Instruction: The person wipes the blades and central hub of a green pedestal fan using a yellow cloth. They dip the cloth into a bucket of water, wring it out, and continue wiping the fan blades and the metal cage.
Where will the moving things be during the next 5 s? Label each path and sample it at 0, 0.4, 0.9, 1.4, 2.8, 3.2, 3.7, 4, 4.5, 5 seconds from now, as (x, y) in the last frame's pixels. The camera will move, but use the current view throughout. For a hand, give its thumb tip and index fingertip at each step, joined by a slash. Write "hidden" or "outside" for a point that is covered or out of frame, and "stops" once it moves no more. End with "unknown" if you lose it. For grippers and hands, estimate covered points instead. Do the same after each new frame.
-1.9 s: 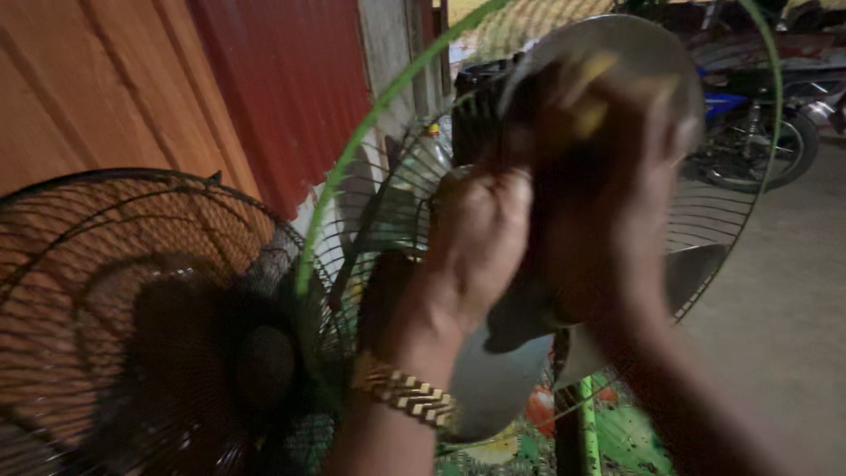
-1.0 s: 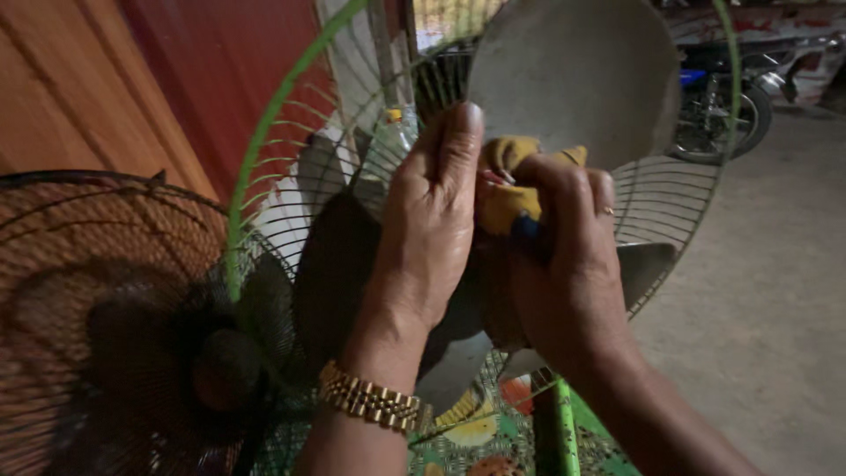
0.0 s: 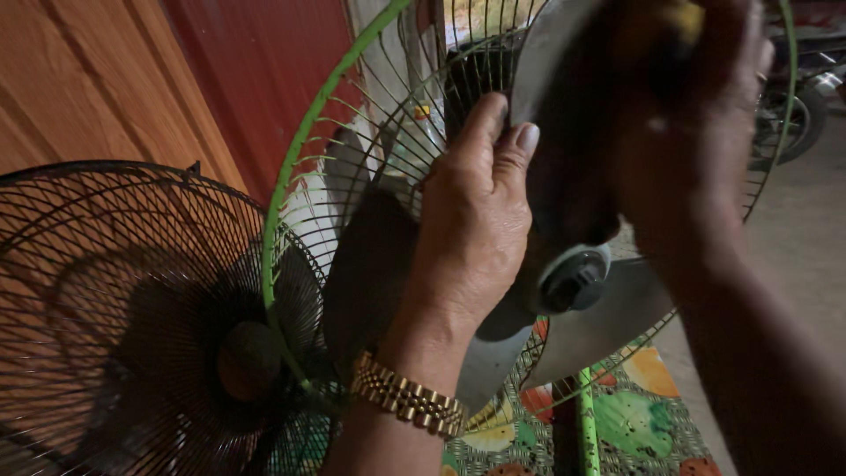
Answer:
yellow cloth: (641, 66) (585, 66) (583, 110) (548, 254) (575, 345) (562, 379) (617, 347) (605, 369) (633, 353) (669, 340)
grey three-blade fan rotor: (568, 271) (559, 275) (552, 274) (536, 254) (549, 258) stops
left hand: (521, 129)/(515, 87) (523, 131)/(542, 83) (521, 171)/(555, 99) (517, 135)/(502, 176) (547, 254)/(510, 245) (548, 241)/(538, 249) (540, 277)/(514, 336) (527, 262)/(549, 248) (611, 284)/(600, 293) (619, 217)/(659, 247)
right hand: (654, 95)/(684, 14) (611, 100)/outside (560, 157)/(590, 97) (526, 272)/(532, 215) (684, 341)/(647, 296) (687, 296)/(628, 269) (670, 252)/(618, 268) (646, 247)/(580, 270) (661, 259)/(611, 288) (719, 270)/(641, 292)

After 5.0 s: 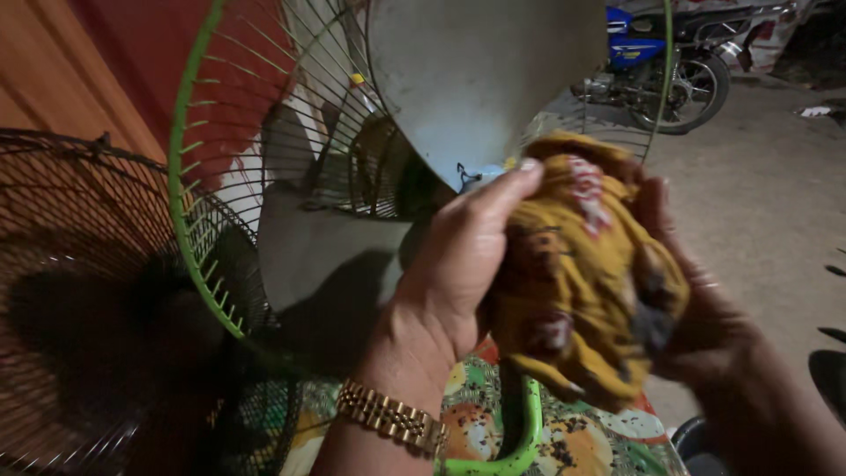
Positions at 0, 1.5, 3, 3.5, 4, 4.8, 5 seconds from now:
yellow cloth: (582, 264) (508, 96) (502, 289) (515, 236) (575, 204) (611, 63) (583, 91)
grey three-blade fan rotor: (478, 196) (485, 193) (468, 215) (467, 215) (470, 210) (499, 197) (512, 201)
left hand: (528, 152)/(568, 181) (437, 70)/(443, 152) (383, 73)/(430, 76) (432, 158)/(437, 188) (426, 157)/(425, 208) (444, 97)/(454, 118) (462, 110)/(462, 173)
right hand: (624, 203)/(567, 231) (471, 143)/(475, 87) (494, 255)/(492, 248) (506, 238)/(506, 200) (598, 194)/(591, 171) (578, 74)/(563, 86) (551, 122)/(549, 127)

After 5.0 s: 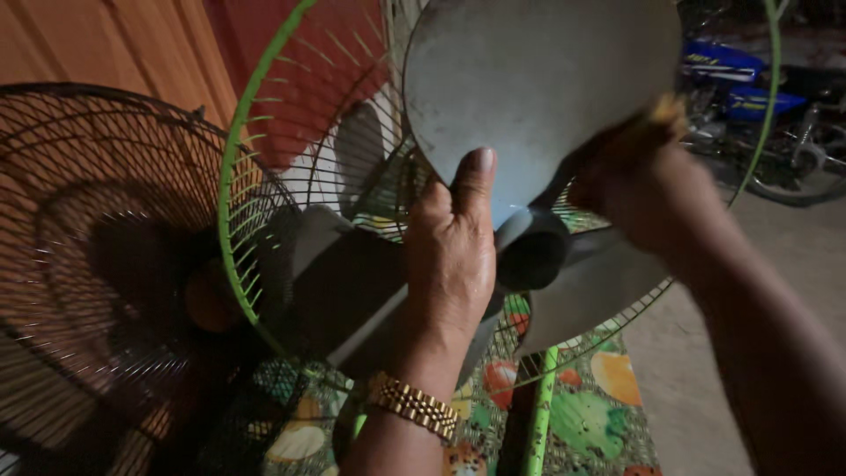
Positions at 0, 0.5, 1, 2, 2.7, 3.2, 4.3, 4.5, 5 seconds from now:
yellow cloth: (634, 143) (668, 149) (642, 179) (608, 192) (636, 168) (626, 173) (568, 212) (554, 220) (555, 234)
grey three-blade fan rotor: (529, 246) (523, 248) (518, 254) (516, 260) (509, 252) (509, 251) (483, 258) (483, 258) (476, 258)
left hand: (484, 147)/(480, 207) (482, 146)/(478, 203) (468, 146)/(468, 159) (470, 146)/(465, 190) (451, 158)/(448, 207) (442, 158)/(444, 201) (446, 152)/(442, 187) (447, 151)/(438, 203) (455, 146)/(451, 199)
right hand: (592, 169)/(592, 174) (621, 146)/(631, 139) (591, 190)/(602, 179) (592, 193)/(605, 181) (700, 134)/(650, 119) (708, 110)/(653, 105) (555, 243)/(583, 198) (535, 265)/(553, 202) (556, 226)/(555, 257)

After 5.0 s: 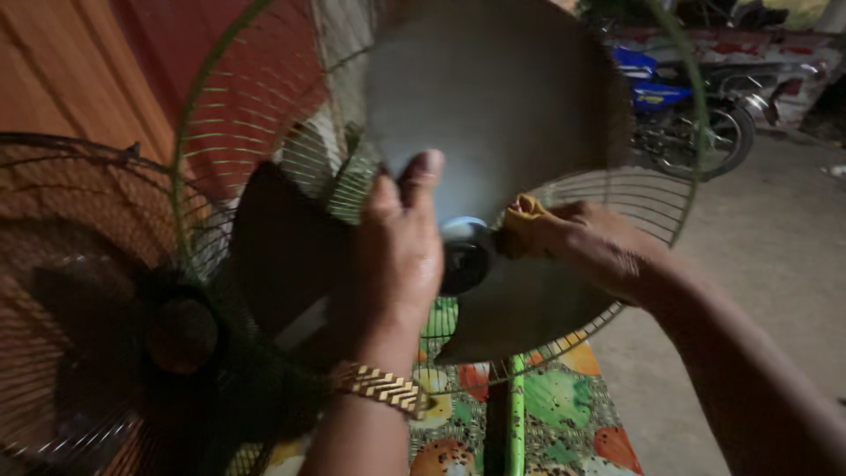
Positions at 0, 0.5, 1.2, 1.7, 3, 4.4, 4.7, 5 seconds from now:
yellow cloth: (524, 225) (526, 231) (514, 230) (508, 227) (606, 218) (502, 242) (509, 235) (515, 228)
left hand: (429, 152)/(427, 203) (422, 154)/(421, 187) (416, 157)/(424, 182) (410, 157)/(416, 172) (393, 164)/(399, 212) (423, 149)/(425, 169) (431, 159)/(430, 190) (421, 158)/(421, 176)
right hand: (525, 217)/(525, 247) (534, 213)/(532, 255) (532, 202)/(525, 237) (538, 198)/(527, 228) (624, 181)/(597, 208) (502, 247)/(493, 263) (496, 257)/(491, 278) (497, 251)/(492, 266)

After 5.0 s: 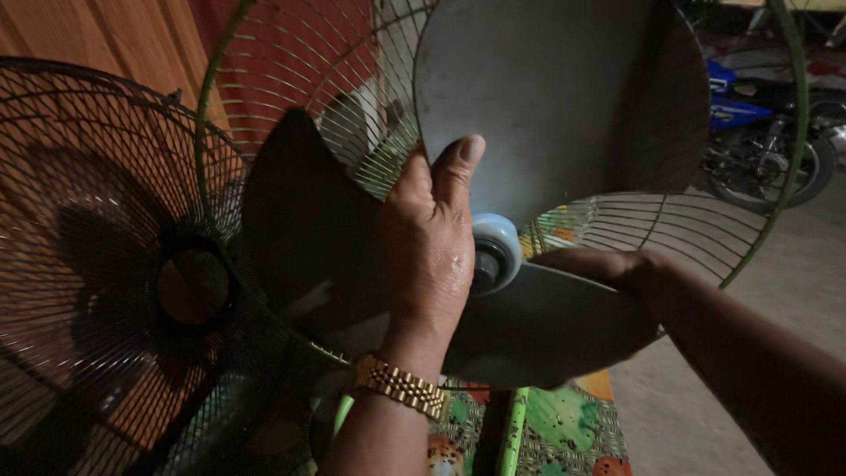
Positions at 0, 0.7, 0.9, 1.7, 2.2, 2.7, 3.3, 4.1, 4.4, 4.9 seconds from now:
yellow cloth: (553, 230) (575, 215) (581, 210) (703, 238) (709, 256) (727, 222) (742, 213) (705, 303) (602, 379) (629, 355)
grey three-blade fan rotor: (485, 253) (482, 245) (494, 242) (491, 242) (485, 241) (512, 242) (497, 236) (478, 230) stops
left hand: (472, 137)/(466, 158) (458, 133)/(451, 175) (462, 135)/(442, 188) (436, 136)/(439, 173) (419, 136)/(429, 148) (463, 185)/(364, 122) (655, 238)/(658, 199) (623, 209)/(630, 217) (615, 197)/(621, 200) (602, 171)/(608, 172)
right hand: (528, 251)/(520, 266) (585, 200)/(577, 201) (633, 187)/(619, 200) (752, 215)/(683, 236) (740, 249)/(671, 238) (697, 262)/(692, 258) (716, 250)/(706, 237) (695, 321)/(665, 319) (632, 350)/(603, 343) (659, 316)/(626, 311)

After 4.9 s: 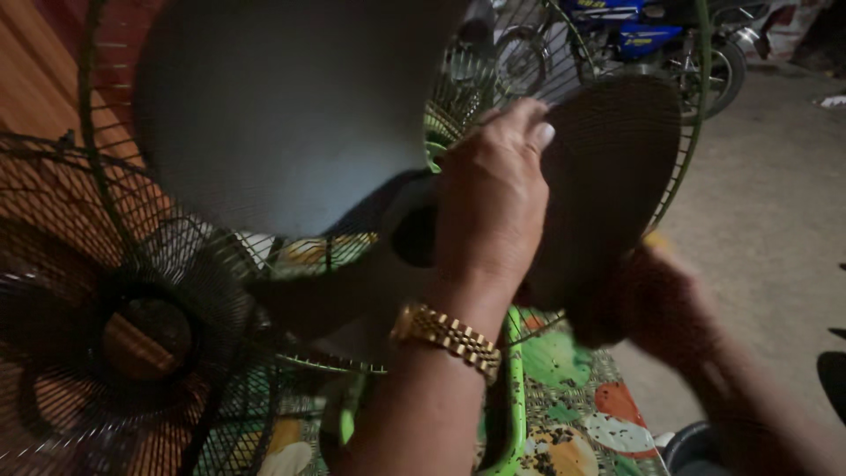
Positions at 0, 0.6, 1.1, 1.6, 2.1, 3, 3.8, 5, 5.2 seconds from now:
yellow cloth: (611, 301) (603, 298) (604, 256) (594, 236) (625, 224) (528, 205) (607, 291) (542, 191) (611, 230)
grey three-blade fan rotor: (426, 222) (426, 234) (455, 228) (444, 237) (439, 232) (443, 231) (440, 233) (444, 224) (444, 224)
left hand: (540, 126)/(546, 126) (526, 105)/(528, 101) (492, 162)/(468, 105) (457, 168)/(427, 138) (439, 167)/(424, 161) (439, 162)/(422, 164) (434, 153)/(420, 166) (412, 154)/(394, 172) (413, 155)/(399, 177)
right hand: (631, 256)/(599, 259) (611, 241)/(564, 240) (654, 178)/(583, 200) (667, 171)/(589, 165) (625, 225)/(606, 205) (502, 232)/(499, 236) (488, 239)/(489, 276) (562, 190)/(557, 221) (585, 188)/(573, 215)

